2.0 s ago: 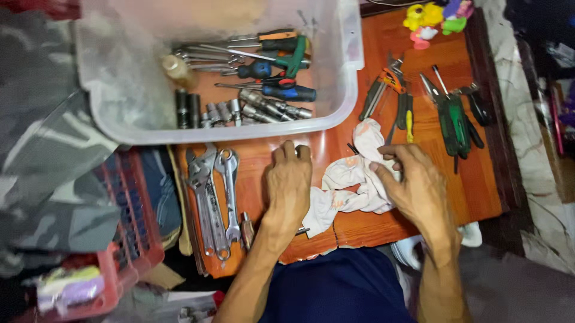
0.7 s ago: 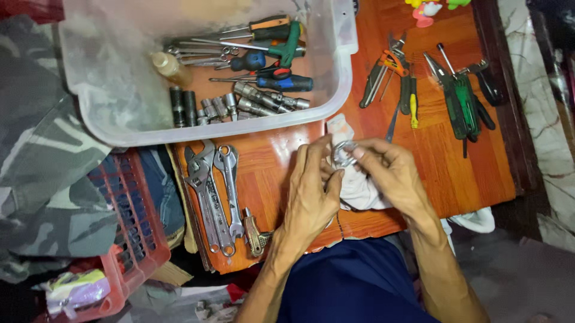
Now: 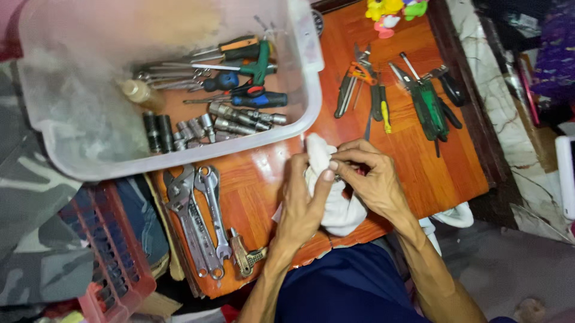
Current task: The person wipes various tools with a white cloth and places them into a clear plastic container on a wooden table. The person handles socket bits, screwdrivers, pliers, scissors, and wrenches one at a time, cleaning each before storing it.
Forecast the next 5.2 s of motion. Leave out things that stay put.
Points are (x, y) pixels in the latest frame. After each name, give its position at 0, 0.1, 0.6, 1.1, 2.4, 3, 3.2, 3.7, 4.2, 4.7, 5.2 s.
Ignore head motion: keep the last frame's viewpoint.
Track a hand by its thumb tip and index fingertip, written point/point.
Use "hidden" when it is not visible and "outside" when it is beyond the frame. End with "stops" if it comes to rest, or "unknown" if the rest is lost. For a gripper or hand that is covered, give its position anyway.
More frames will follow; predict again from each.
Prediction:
white cloth: (334, 193) (335, 196) (311, 182) (256, 178) (328, 194) (312, 175) (325, 184) (337, 191) (281, 178) (305, 166) (305, 166)
round silver spoke wrench: (338, 170) (339, 168) (370, 107) (269, 88) (274, 115) stops
red-handled scissors: (367, 139) (367, 139) (367, 139) (367, 139) (367, 139) (381, 143) (394, 144) (353, 184) (373, 179) (374, 104) (256, 45)
left hand: (324, 171)/(316, 160) (327, 171)/(318, 156) (304, 185)/(292, 159) (205, 164)/(201, 149) (344, 198)/(324, 203) (278, 178)/(290, 164) (301, 179)/(309, 160) (346, 178)/(347, 168) (272, 160)/(268, 147) (261, 189)/(258, 172) (198, 160)/(153, 122)
right hand: (335, 168)/(334, 159) (339, 162)/(339, 156) (360, 104)/(362, 90) (232, 74)/(226, 56) (382, 146)/(385, 141) (372, 161)/(384, 151) (389, 157)/(388, 151) (358, 197)/(358, 185) (376, 192)/(377, 185) (373, 131)/(383, 98) (232, 49)/(218, 11)

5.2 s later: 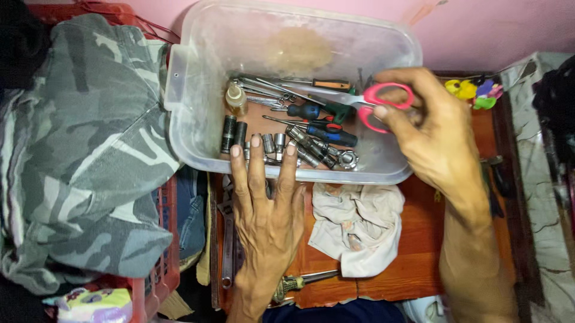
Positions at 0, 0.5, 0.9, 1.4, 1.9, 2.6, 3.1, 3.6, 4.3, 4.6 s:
red-handled scissors: (362, 100) (337, 109) (333, 114) stops
green folding hex key set: (483, 197) (483, 197) (483, 197) (483, 197) (489, 210) (404, 238) (393, 236) (390, 242) (403, 248) (387, 260)
left hand: (301, 189)/(291, 148) (307, 188)/(300, 151) (316, 193)/(301, 152) (390, 259)/(386, 234) (398, 271)/(408, 230) (417, 254)/(403, 240) (390, 240)/(383, 253) (391, 239)/(379, 256) (421, 266)/(401, 248) (415, 281)/(395, 245)
right hand: (380, 109)/(383, 78) (391, 92)/(387, 80) (450, 152)/(445, 146) (510, 236)/(509, 228) (485, 226)/(510, 219) (453, 254)/(424, 245) (441, 261)/(416, 217) (440, 229)/(427, 213) (420, 262)/(418, 234) (392, 280)/(382, 238)

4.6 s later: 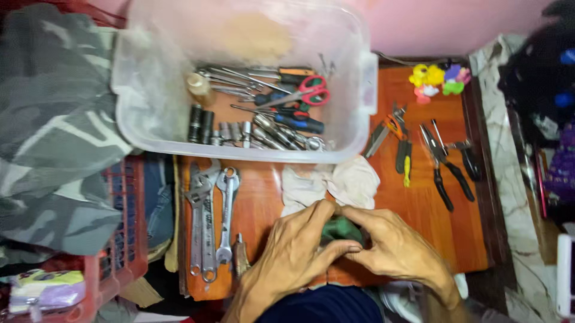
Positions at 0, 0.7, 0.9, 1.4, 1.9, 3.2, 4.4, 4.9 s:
green folding hex key set: (341, 231) (278, 73) (272, 74) (281, 76) stops
hex key set in orange holder: (391, 128) (391, 128) (391, 128) (391, 128) (391, 128) (402, 150) (343, 202) (350, 211)
left hand: (354, 244)/(337, 211) (257, 158)/(241, 138) (257, 157)/(241, 141) (262, 160)/(239, 134) (374, 242)/(361, 230) (358, 200)/(344, 216) (350, 203)/(354, 201) (360, 220)/(363, 219)
right hand: (344, 250)/(335, 210) (291, 90)/(277, 60) (286, 77)/(280, 61) (375, 90)/(374, 84) (401, 182)/(422, 175) (401, 155)/(400, 162) (356, 225)/(362, 208) (362, 220)/(363, 200)

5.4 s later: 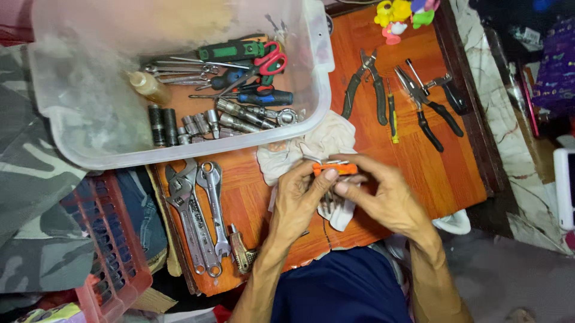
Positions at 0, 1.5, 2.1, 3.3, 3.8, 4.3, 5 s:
white cloth: (307, 148) (307, 148) (307, 148) (306, 170) (306, 171) (304, 171) (311, 176)
hex key set in orange holder: (332, 171) (234, 65) (250, 97) stops
yellow and black screwdriver: (393, 118) (393, 118) (393, 118) (393, 118) (381, 146) (332, 183) (315, 93)
left hand: (334, 173)/(337, 171) (203, 137)/(183, 116) (212, 141)/(183, 117) (339, 200)/(337, 175) (288, 166)/(295, 151) (302, 165)/(304, 159) (321, 163)/(312, 152)
right hand: (340, 186)/(335, 164) (238, 60)/(247, 61) (227, 57)/(223, 49) (390, 142)/(416, 127) (382, 163)/(375, 162) (349, 201)/(346, 195) (334, 104)/(337, 88)

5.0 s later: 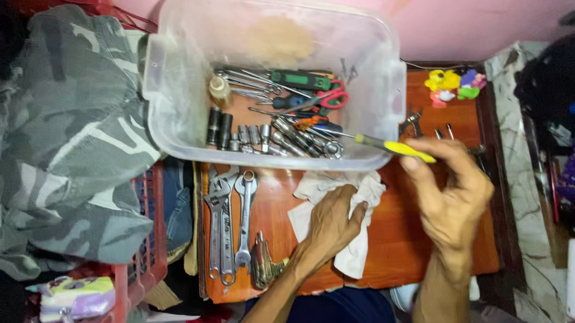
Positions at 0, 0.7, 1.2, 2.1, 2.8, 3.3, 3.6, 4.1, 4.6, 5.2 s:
white cloth: (346, 215) (343, 222) (342, 216) (339, 216) (356, 211) (352, 214) (350, 214) (341, 209) (323, 219) (323, 219)
yellow and black screwdriver: (391, 146) (302, 159) stops
black-handled long-nose pliers: (458, 170) (458, 170) (458, 170) (428, 182) (368, 227) (360, 237) (357, 238) (376, 230) (459, 145) (314, 88)
left hand: (362, 206)/(353, 192) (361, 200)/(351, 180) (361, 210)/(354, 193) (336, 204)/(351, 200) (368, 217)/(372, 197) (356, 201)/(362, 198) (353, 205)/(359, 196) (339, 210)/(329, 182) (263, 171)/(244, 150) (263, 160)/(241, 140)
right hand: (407, 160)/(414, 147) (388, 141)/(387, 132) (455, 203)/(497, 188) (450, 204)/(434, 214) (388, 261)/(363, 251) (381, 266)/(356, 265) (379, 260)/(363, 272) (404, 259)/(386, 261) (498, 170)/(466, 202) (317, 92)/(339, 89)

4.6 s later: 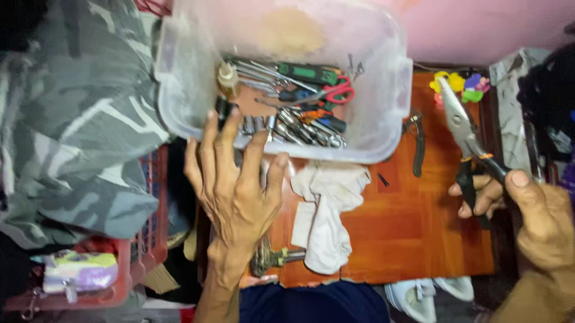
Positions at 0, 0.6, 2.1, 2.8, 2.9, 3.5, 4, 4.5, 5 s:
white cloth: (327, 211) (327, 211) (327, 211) (335, 197) (341, 199) (355, 213) (350, 221) (322, 225) (307, 227)
black-handled long-nose pliers: (473, 151) (332, 81) (318, 67) stops
gray-handled pliers: (413, 136) (413, 136) (413, 136) (415, 144) (417, 151) (386, 215) (352, 246) (395, 224) (353, 63)
left hand: (281, 158)/(264, 135) (281, 147)/(260, 125) (328, 198)/(329, 186) (365, 235)/(360, 223) (362, 231)/(359, 218) (347, 203)/(341, 185) (355, 194)/(350, 186) (325, 188)/(312, 172) (301, 183)/(295, 149)
right hand: (515, 176)/(478, 206) (340, 83)/(361, 83) (446, 196)/(445, 193) (398, 170)/(442, 144) (403, 178)/(447, 153) (394, 249)/(379, 211) (364, 264)/(340, 236) (414, 231)/(380, 222) (349, 94)/(356, 60)

